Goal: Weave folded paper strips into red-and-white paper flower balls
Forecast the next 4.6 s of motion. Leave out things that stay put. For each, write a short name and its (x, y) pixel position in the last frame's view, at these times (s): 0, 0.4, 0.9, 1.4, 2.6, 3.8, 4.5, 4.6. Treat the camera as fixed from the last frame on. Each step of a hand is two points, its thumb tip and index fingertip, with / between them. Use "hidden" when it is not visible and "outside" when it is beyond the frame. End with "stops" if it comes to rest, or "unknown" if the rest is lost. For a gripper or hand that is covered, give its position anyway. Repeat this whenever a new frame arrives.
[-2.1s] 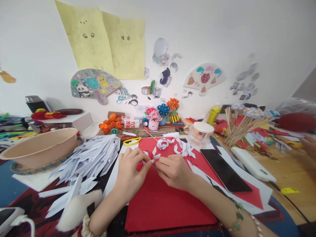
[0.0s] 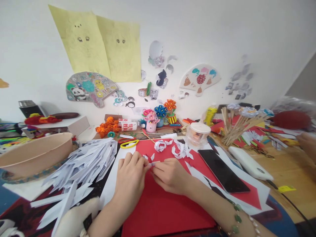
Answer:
right hand: (154, 172)/(157, 178) (152, 168)/(154, 169) (151, 168)/(153, 167) (151, 168)/(153, 167) (151, 170)/(151, 170) (154, 166)/(153, 168) (152, 163)/(154, 160) (149, 169)/(156, 165)

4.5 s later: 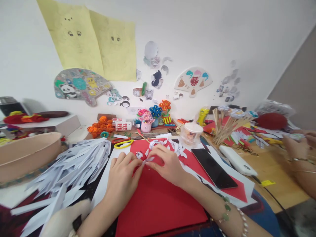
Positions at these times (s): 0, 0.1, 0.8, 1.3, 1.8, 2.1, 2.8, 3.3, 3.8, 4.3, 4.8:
red-and-white woven paper flower: (142, 159) (143, 159) (144, 162) (143, 162) (144, 161) (142, 157) (141, 151) (141, 152) (143, 154) stops
left hand: (141, 163)/(143, 166) (141, 162)/(142, 166) (143, 161)/(142, 165) (140, 159)/(138, 163) (140, 158)/(139, 162) (130, 150)/(131, 151) (136, 161)/(134, 166) (135, 159)/(133, 165) (140, 162)/(138, 167) (137, 161)/(135, 167) (137, 165)/(137, 168)
right hand: (146, 163)/(149, 160) (144, 169)/(151, 165) (149, 169)/(150, 174) (148, 170)/(148, 174) (148, 169)/(149, 174) (150, 162)/(151, 169) (145, 165)/(150, 162) (152, 154)/(153, 155) (148, 159)/(147, 159) (150, 160)/(149, 159) (151, 159)/(151, 161)

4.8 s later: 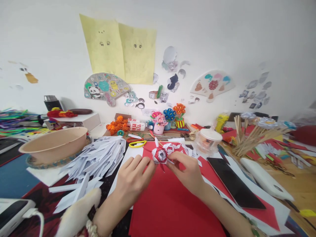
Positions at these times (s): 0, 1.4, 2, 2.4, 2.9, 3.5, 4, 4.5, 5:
red-and-white woven paper flower: (160, 155) (160, 161) (158, 161) (159, 161) (159, 161) (159, 161) (160, 161) (159, 161) (156, 160)
left hand: (152, 164)/(153, 167) (162, 166)/(159, 164) (161, 167)/(159, 167) (159, 167)/(160, 166) (156, 166)/(161, 165) (157, 165)/(160, 165) (157, 165)/(161, 166) (157, 165)/(160, 167) (156, 168)/(160, 168)
right hand: (167, 161)/(166, 163) (164, 165)/(164, 169) (164, 168)/(162, 170) (165, 166)/(161, 166) (166, 165)/(160, 166) (164, 166)/(160, 165) (163, 168)/(158, 163) (166, 165)/(160, 164) (165, 168)/(161, 170)

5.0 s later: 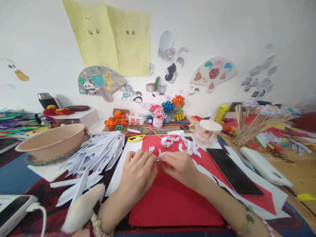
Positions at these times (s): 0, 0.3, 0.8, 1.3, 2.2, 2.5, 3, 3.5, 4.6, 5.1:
red-and-white woven paper flower: (154, 153) (154, 155) (153, 156) (156, 156) (157, 158) (156, 157) (156, 155) (156, 159) (153, 162) (153, 161)
left hand: (153, 161)/(157, 161) (154, 165)/(158, 168) (157, 168)/(154, 172) (154, 165)/(154, 170) (155, 161)/(155, 164) (152, 161)/(155, 165) (153, 159)/(154, 163) (155, 158)/(153, 163) (150, 154)/(149, 162) (149, 152)/(149, 158)
right hand: (162, 161)/(159, 163) (162, 165)/(161, 168) (161, 167)/(164, 171) (165, 162)/(161, 169) (162, 158)/(161, 162) (161, 159)/(160, 162) (165, 154)/(162, 155) (161, 161)/(160, 164) (164, 162)/(164, 169) (163, 161)/(164, 167)

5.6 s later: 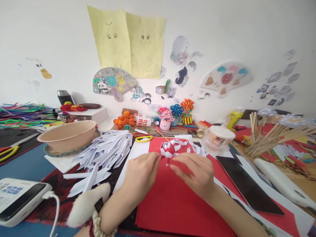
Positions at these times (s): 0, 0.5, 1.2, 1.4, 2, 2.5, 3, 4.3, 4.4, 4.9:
red-and-white woven paper flower: (167, 151) (163, 154) (166, 159) (166, 158) (165, 159) (164, 160) (169, 156) (169, 153) stops
left hand: (158, 159)/(159, 161) (157, 154)/(156, 152) (162, 161)/(162, 163) (163, 160)/(162, 163) (156, 158)/(157, 163) (156, 158)/(158, 162) (164, 158)/(166, 160) (160, 154)/(163, 158) (164, 152)/(163, 152) (167, 155)/(165, 146)
right hand: (175, 161)/(176, 163) (172, 158)/(171, 162) (164, 163)/(164, 172) (164, 165)/(166, 172) (164, 167)/(170, 172) (164, 166)/(169, 173) (163, 165)/(167, 172) (168, 164)/(167, 174) (170, 163)/(168, 172) (169, 163)/(170, 172)

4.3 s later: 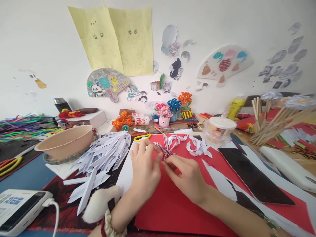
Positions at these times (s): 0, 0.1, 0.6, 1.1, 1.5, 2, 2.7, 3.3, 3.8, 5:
red-and-white woven paper flower: (166, 151) (167, 150) (166, 149) (166, 147) (161, 146) (163, 151) (162, 150) (164, 155) (164, 155) (158, 149)
left hand: (157, 153)/(160, 157) (160, 151)/(159, 151) (163, 153)/(161, 144) (157, 149)/(157, 141) (159, 155)/(157, 158) (159, 156)/(156, 159) (159, 158)/(159, 163) (163, 161)/(160, 161) (163, 159)/(160, 162) (153, 152)/(153, 155)
right hand: (165, 163)/(165, 173) (166, 162)/(166, 171) (166, 162)/(167, 171) (163, 159)/(166, 167) (167, 152)/(168, 159) (163, 161)/(167, 169) (165, 155)/(167, 166) (168, 157)/(172, 165) (168, 157)/(173, 167) (166, 158)/(168, 154)

